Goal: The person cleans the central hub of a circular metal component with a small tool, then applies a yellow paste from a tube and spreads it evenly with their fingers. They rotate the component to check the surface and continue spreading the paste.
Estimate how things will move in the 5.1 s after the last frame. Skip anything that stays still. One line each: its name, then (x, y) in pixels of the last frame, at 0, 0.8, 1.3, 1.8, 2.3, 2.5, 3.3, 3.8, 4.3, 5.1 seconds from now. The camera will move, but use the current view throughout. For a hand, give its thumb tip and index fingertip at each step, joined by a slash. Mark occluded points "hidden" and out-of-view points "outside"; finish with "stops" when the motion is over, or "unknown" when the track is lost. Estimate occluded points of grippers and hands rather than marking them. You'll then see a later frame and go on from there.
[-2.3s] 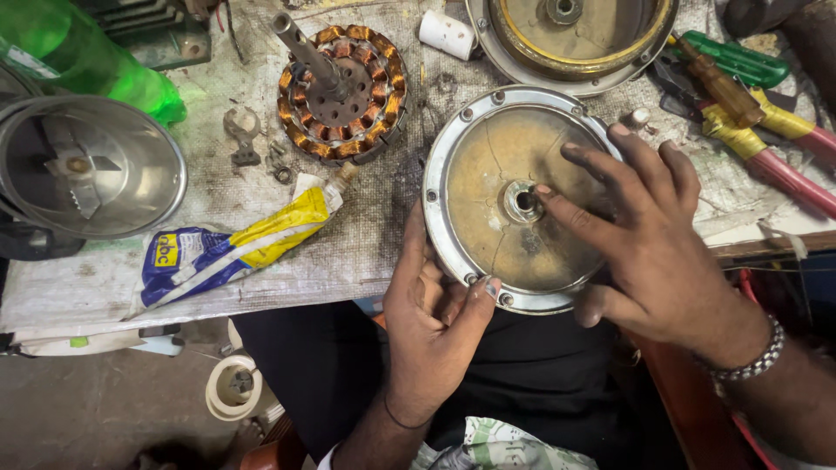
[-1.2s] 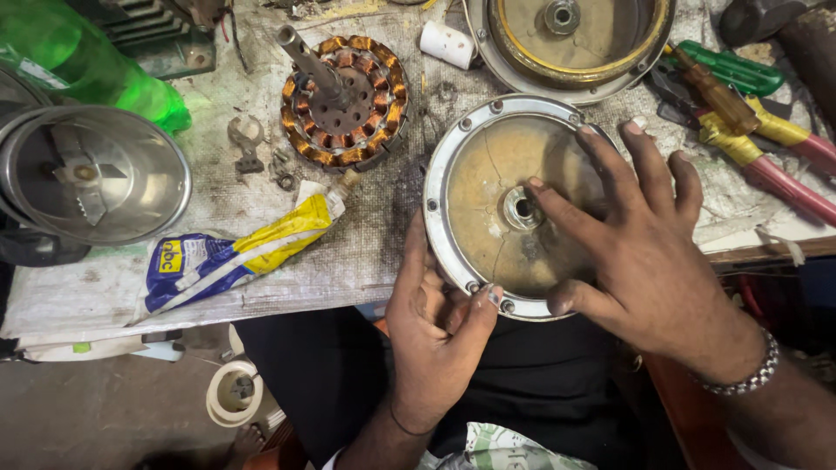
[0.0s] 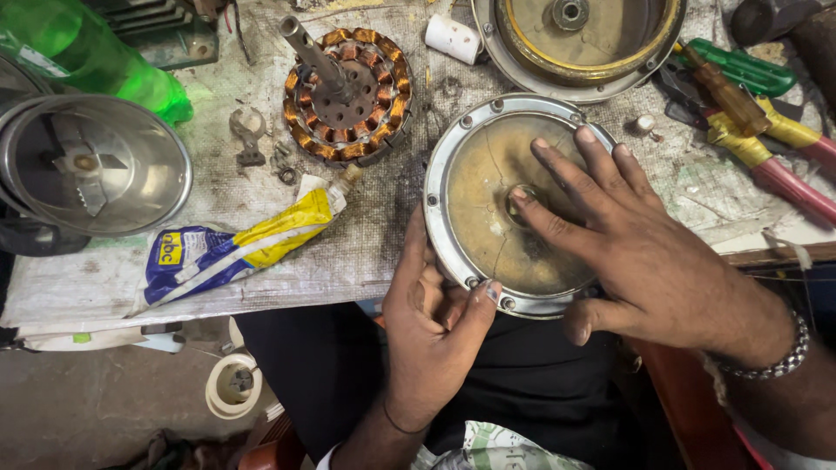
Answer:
left hand: (490, 289)/(423, 203) (493, 289)/(423, 203) (493, 290)/(426, 202) (493, 290)/(425, 203) (493, 290)/(426, 202) (493, 289)/(423, 203) (491, 293)/(427, 206) (467, 269)/(435, 176) (457, 254)/(421, 168) (435, 222)/(401, 163)
right hand: (566, 346)/(528, 209) (568, 321)/(543, 195) (556, 341)/(524, 203) (581, 335)/(531, 198) (552, 374)/(537, 215) (574, 371)/(542, 216) (567, 369)/(520, 209) (579, 329)/(546, 195) (546, 319)/(527, 196) (571, 332)/(540, 195)

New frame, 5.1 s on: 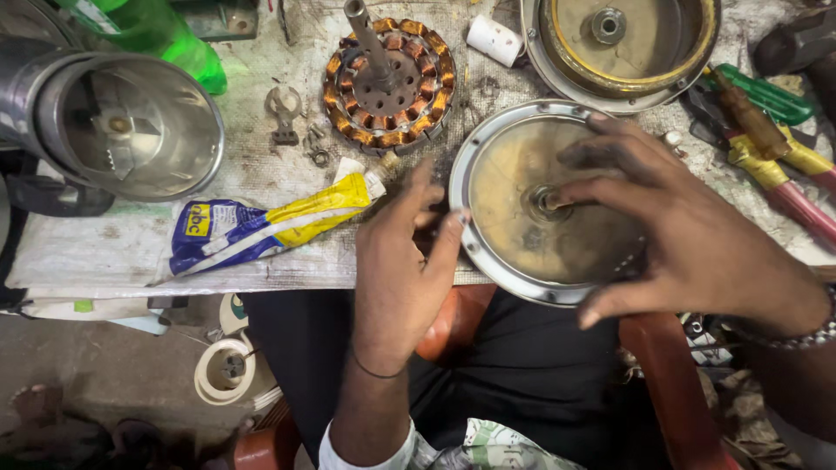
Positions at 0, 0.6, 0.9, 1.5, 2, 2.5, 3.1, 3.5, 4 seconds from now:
left hand: (465, 217)/(435, 156) (485, 217)/(414, 151) (501, 241)/(434, 165) (491, 236)/(434, 168) (502, 244)/(434, 165) (492, 235)/(434, 165) (495, 235)/(435, 165) (494, 235)/(435, 165) (478, 236)/(439, 174)
right hand: (589, 333)/(567, 199) (581, 323)/(577, 217) (571, 303)/(560, 201) outside/(709, 115) (753, 156)/(607, 177) (603, 163)/(541, 177) (581, 229)/(555, 170) (619, 266)/(564, 164) (702, 275)/(670, 220)

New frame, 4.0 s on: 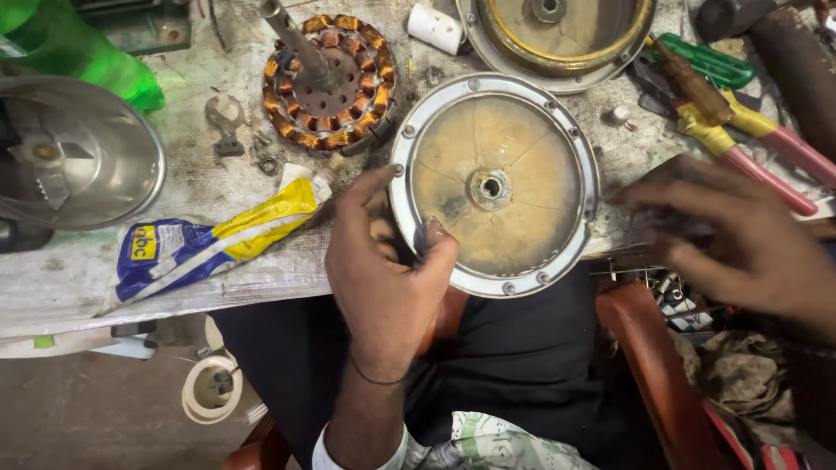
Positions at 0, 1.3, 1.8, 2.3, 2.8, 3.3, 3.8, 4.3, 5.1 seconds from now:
round metal fan motor cover with silver rim and tan interior: (494, 187) (487, 184) (484, 184) (483, 180) (483, 180) (480, 187) (482, 200) stops
left hand: (437, 229)/(390, 170) (422, 228)/(369, 191) (424, 225)/(368, 186) (425, 225)/(370, 185) (426, 224)/(374, 182) (433, 230)/(377, 165) (413, 230)/(377, 203) (422, 232)/(381, 181) (439, 262)/(379, 191)
right hand: (666, 245)/(631, 194) (595, 330)/(574, 253) (620, 304)/(586, 225) (650, 282)/(622, 174) outside/(622, 175) (592, 225)/(514, 167) (550, 327)/(518, 210) (535, 331)/(512, 218) (569, 309)/(527, 225)

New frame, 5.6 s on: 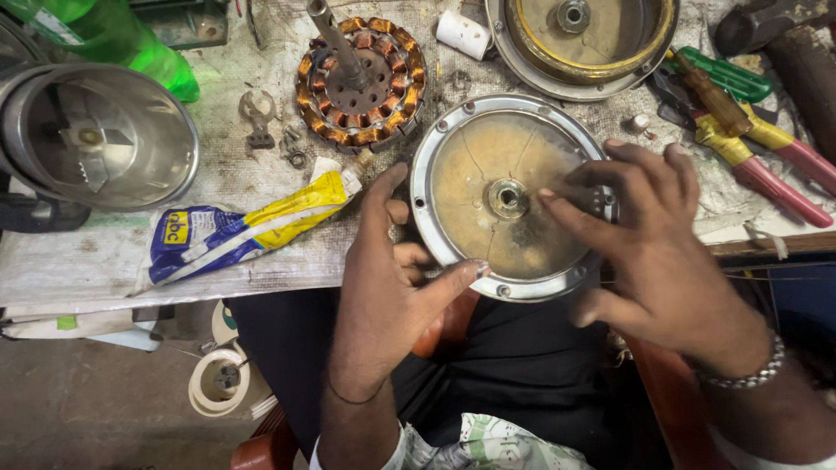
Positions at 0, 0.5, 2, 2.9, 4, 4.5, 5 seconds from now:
left hand: (478, 266)/(403, 169) (488, 261)/(410, 160) (495, 271)/(411, 155) (472, 242)/(420, 157) (474, 268)/(410, 200) (453, 256)/(370, 164) (482, 278)/(398, 164)
right hand: (581, 314)/(550, 201) (528, 314)/(511, 191) (561, 292)/(547, 176) (538, 298)/(533, 170) (517, 331)/(545, 190) (527, 310)/(552, 184) (500, 314)/(515, 179)

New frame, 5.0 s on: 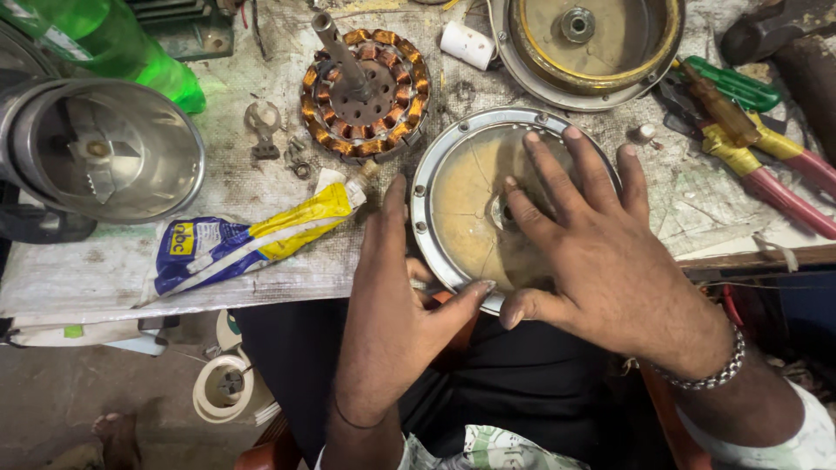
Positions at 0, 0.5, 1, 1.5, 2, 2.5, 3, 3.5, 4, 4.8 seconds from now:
left hand: (487, 290)/(402, 175) (492, 292)/(403, 174) (500, 294)/(405, 176) (503, 288)/(410, 170) (503, 286)/(411, 169) (501, 290)/(411, 172) (500, 288)/(407, 167) (509, 332)/(496, 270) (543, 316)/(533, 270) (575, 303)/(559, 261)
right hand: (505, 326)/(519, 188) (519, 330)/(510, 196) (563, 332)/(548, 192) (541, 340)/(540, 204) (556, 371)/(546, 223) (553, 308)/(527, 184) (563, 306)/(540, 166) (560, 370)/(611, 253) (539, 340)/(606, 261) (593, 322)/(616, 253)

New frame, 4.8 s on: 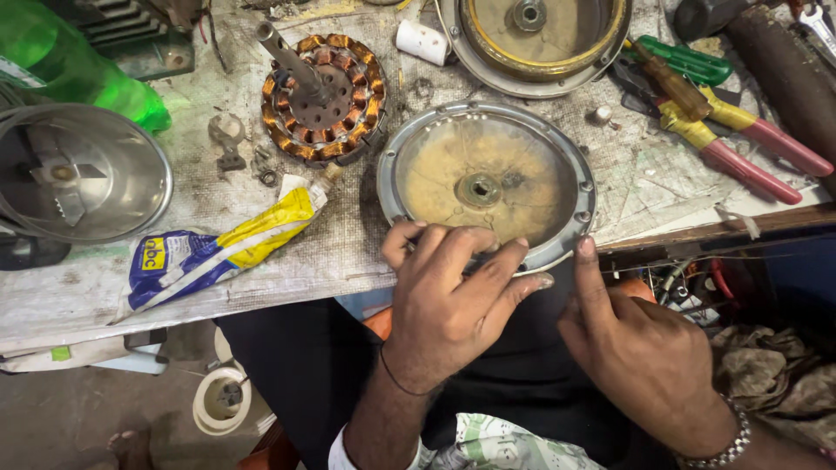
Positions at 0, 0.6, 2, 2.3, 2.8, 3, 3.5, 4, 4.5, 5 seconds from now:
left hand: (544, 286)/(523, 246) (524, 286)/(507, 243) (513, 286)/(493, 248) (509, 287)/(488, 250) (506, 286)/(485, 245) (505, 287)/(482, 246) (506, 287)/(483, 247) (516, 288)/(485, 251) (518, 288)/(490, 253) (510, 295)/(496, 270)
right hand: (572, 305)/(586, 234) (517, 332)/(572, 213) (785, 276)/(600, 170) (791, 253)/(607, 174) (798, 279)/(608, 186) (791, 332)/(621, 196) (638, 327)/(689, 196) (659, 224)/(748, 172) (588, 248)/(666, 178) (545, 333)/(561, 253)

